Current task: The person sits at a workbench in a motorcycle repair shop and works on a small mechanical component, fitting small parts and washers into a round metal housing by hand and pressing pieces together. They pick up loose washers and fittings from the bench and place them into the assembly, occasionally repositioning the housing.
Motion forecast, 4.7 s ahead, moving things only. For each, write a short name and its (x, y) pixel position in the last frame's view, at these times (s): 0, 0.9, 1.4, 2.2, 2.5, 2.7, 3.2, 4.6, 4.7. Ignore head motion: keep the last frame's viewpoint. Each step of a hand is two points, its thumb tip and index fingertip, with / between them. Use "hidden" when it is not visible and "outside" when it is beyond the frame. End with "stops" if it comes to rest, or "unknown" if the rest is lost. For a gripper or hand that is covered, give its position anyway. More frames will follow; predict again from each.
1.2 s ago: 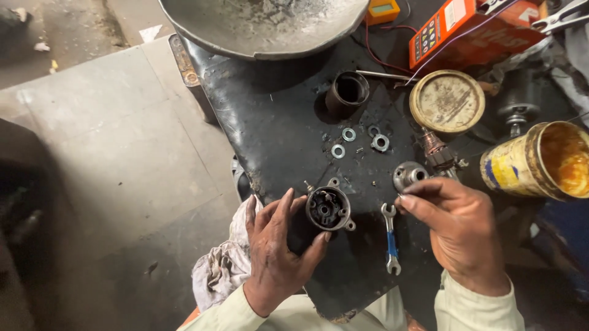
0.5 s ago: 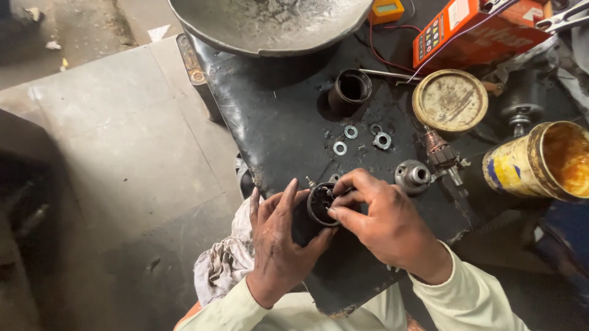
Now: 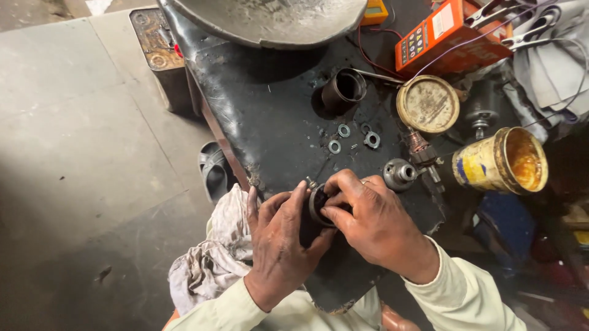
left hand: (328, 231)/(300, 184) (327, 225)/(326, 218) (318, 213)/(323, 203) (323, 234)/(304, 185) (322, 235)/(304, 187) stops
right hand: (326, 212)/(330, 192) (343, 225)/(340, 214) (340, 214)/(340, 208) (328, 217)/(324, 207) (326, 217)/(323, 210) (323, 216)/(324, 206) (325, 217)/(324, 206) (323, 219)/(324, 209) (324, 222)/(324, 212)

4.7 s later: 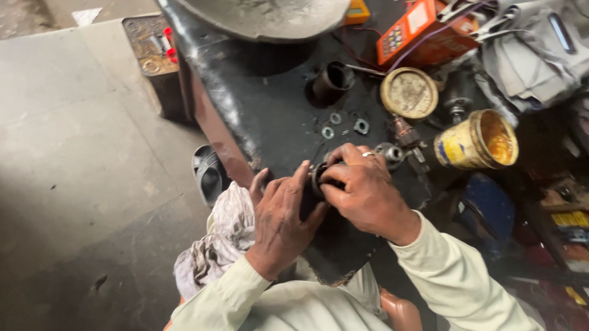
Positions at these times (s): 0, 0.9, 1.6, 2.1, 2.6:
right hand: (325, 191)/(324, 182) (323, 188)/(326, 189) (322, 189)/(326, 188) (316, 188)/(318, 185) (394, 218)/(395, 210)

